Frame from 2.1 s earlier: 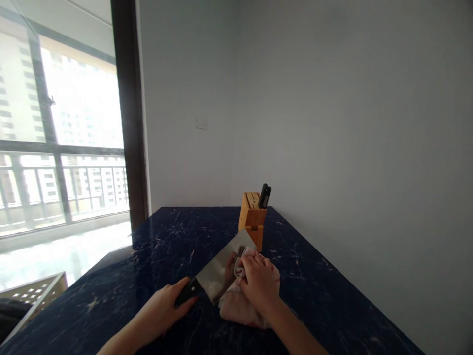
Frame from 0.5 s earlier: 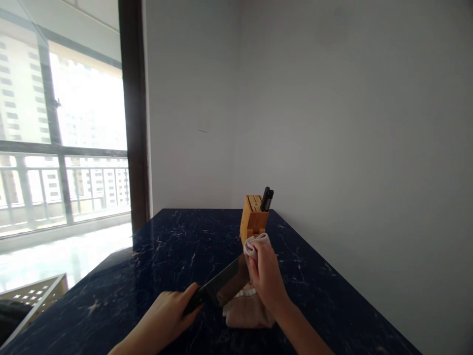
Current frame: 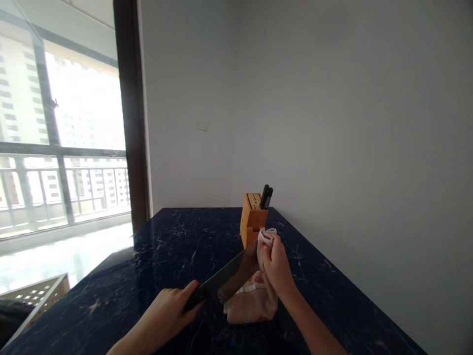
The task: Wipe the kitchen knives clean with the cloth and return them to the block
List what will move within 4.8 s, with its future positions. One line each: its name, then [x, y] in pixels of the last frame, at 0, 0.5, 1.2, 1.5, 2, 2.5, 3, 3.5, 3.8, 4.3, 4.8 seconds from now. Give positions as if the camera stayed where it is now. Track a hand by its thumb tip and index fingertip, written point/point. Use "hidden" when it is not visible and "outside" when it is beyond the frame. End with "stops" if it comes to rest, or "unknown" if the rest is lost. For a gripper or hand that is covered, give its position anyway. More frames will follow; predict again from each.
pale pink cloth with red pattern: [253, 299] [254, 299] [250, 304] [241, 307] [240, 307] [256, 300] [250, 304] [250, 304] [256, 300] [256, 301] [252, 302]
left hand: [201, 300]/[199, 300] [198, 302]/[199, 296] [198, 300]/[198, 295] [197, 300]/[198, 292] [197, 301]/[198, 293] [198, 300]/[199, 292] [198, 301]/[200, 290] [199, 302]/[201, 289] [201, 304]/[203, 296] [199, 301]/[201, 292] [199, 304]/[202, 291]
right hand: [267, 245]/[264, 236] [268, 251]/[267, 251] [258, 261]/[255, 257] [245, 279]/[241, 274] [246, 281]/[241, 280] [270, 249]/[271, 250] [254, 262]/[253, 261] [255, 256]/[254, 257] [271, 242]/[272, 241] [272, 254]/[274, 251] [258, 250]/[259, 248]

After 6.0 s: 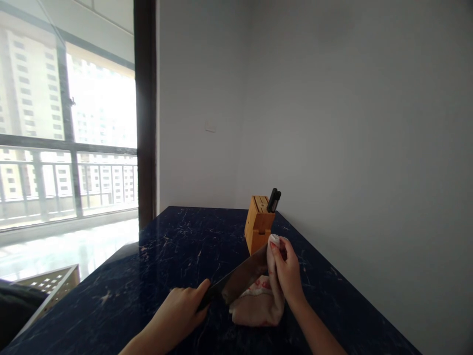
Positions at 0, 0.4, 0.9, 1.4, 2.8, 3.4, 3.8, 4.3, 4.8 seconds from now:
steel cleaver with black handle: [236, 278] [233, 273] [233, 273] [234, 277] [236, 264] [236, 262] [233, 270] [239, 261] [243, 259]
pale pink cloth with red pattern: [259, 303] [260, 304] [253, 309] [253, 309] [264, 296] [267, 297] [273, 299] [267, 295] [264, 291]
right hand: [275, 246]/[276, 238] [272, 255]/[269, 252] [258, 261]/[255, 259] [261, 254]/[260, 249] [226, 294]/[220, 294] [230, 294]/[224, 295] [245, 282]/[240, 277] [233, 287]/[225, 280] [227, 286]/[220, 276]

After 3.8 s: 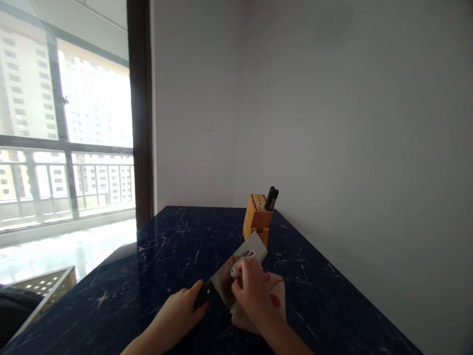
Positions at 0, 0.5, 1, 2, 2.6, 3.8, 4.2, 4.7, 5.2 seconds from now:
steel cleaver with black handle: [231, 268] [237, 260] [241, 258] [230, 274] [228, 270] [230, 268] [235, 265] stops
pale pink cloth with red pattern: [271, 297] [265, 293] [262, 289] [284, 288] [272, 297] [270, 297] [267, 301] [268, 304] [269, 306]
right hand: [243, 280]/[238, 275] [231, 286]/[223, 279] [225, 285]/[218, 275] [256, 281]/[246, 277] [237, 297]/[227, 301] [233, 289]/[228, 290] [224, 283]/[219, 283] [224, 286]/[220, 283] [225, 285]/[221, 288]

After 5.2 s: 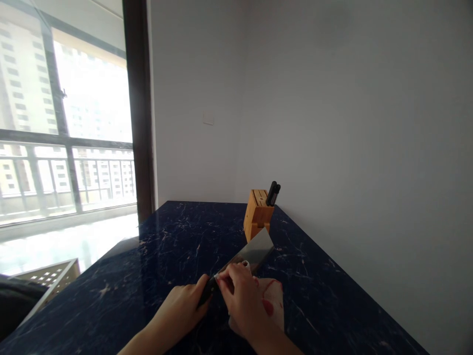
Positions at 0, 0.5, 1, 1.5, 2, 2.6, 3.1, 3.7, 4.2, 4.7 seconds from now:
pale pink cloth with red pattern: [269, 300] [269, 301] [270, 301] [270, 301] [270, 302] [270, 303] [277, 301] [279, 300] [277, 305] [273, 297]
right hand: [225, 279]/[221, 282] [224, 281]/[217, 286] [224, 281]/[219, 288] [224, 281]/[218, 286] [224, 280]/[219, 286] [230, 289]/[218, 288] [240, 284]/[230, 282] [239, 278]/[230, 276] [251, 264]/[244, 267] [239, 265]/[230, 266]

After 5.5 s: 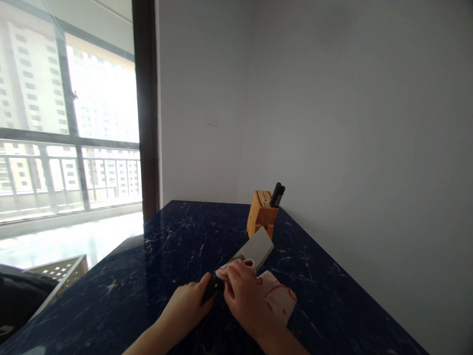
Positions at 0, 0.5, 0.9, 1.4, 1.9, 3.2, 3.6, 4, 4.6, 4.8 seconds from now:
pale pink cloth with red pattern: [274, 297] [275, 297] [276, 298] [277, 296] [277, 298] [277, 305] [279, 305] [283, 308] [279, 313] [286, 309]
right hand: [228, 282]/[218, 276] [229, 276]/[224, 278] [229, 276]/[225, 279] [229, 279]/[223, 282] [229, 278]/[222, 280] [230, 278]/[222, 282] [230, 279]/[222, 282] [235, 289]/[228, 294] [254, 253]/[251, 255] [237, 267]/[233, 267]

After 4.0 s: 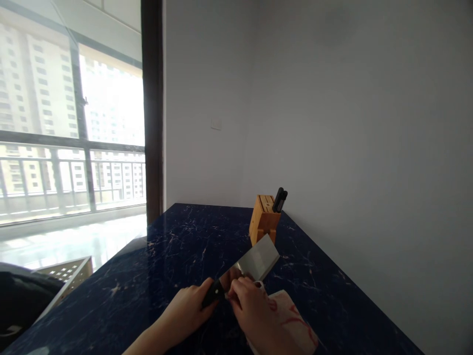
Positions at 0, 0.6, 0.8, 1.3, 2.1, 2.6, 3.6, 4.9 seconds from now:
steel cleaver with black handle: [242, 270] [242, 274] [241, 269] [244, 266] [237, 268] [234, 266] [230, 258] [221, 251]
pale pink cloth with red pattern: [285, 318] [282, 322] [288, 319] [283, 319] [291, 318] [294, 319] [277, 275] [287, 281]
left hand: [214, 300]/[215, 294] [216, 300]/[216, 294] [216, 300]/[216, 293] [216, 300]/[217, 292] [211, 297]/[211, 287] [210, 292]/[208, 289] [204, 286]/[199, 293] [215, 288]/[204, 292]
right hand: [236, 297]/[230, 301] [256, 259]/[253, 262] [239, 273]/[234, 274] [231, 286]/[223, 287] [242, 298]/[227, 298] [257, 277]/[250, 268] [266, 288]/[256, 283] [262, 274]/[263, 277]

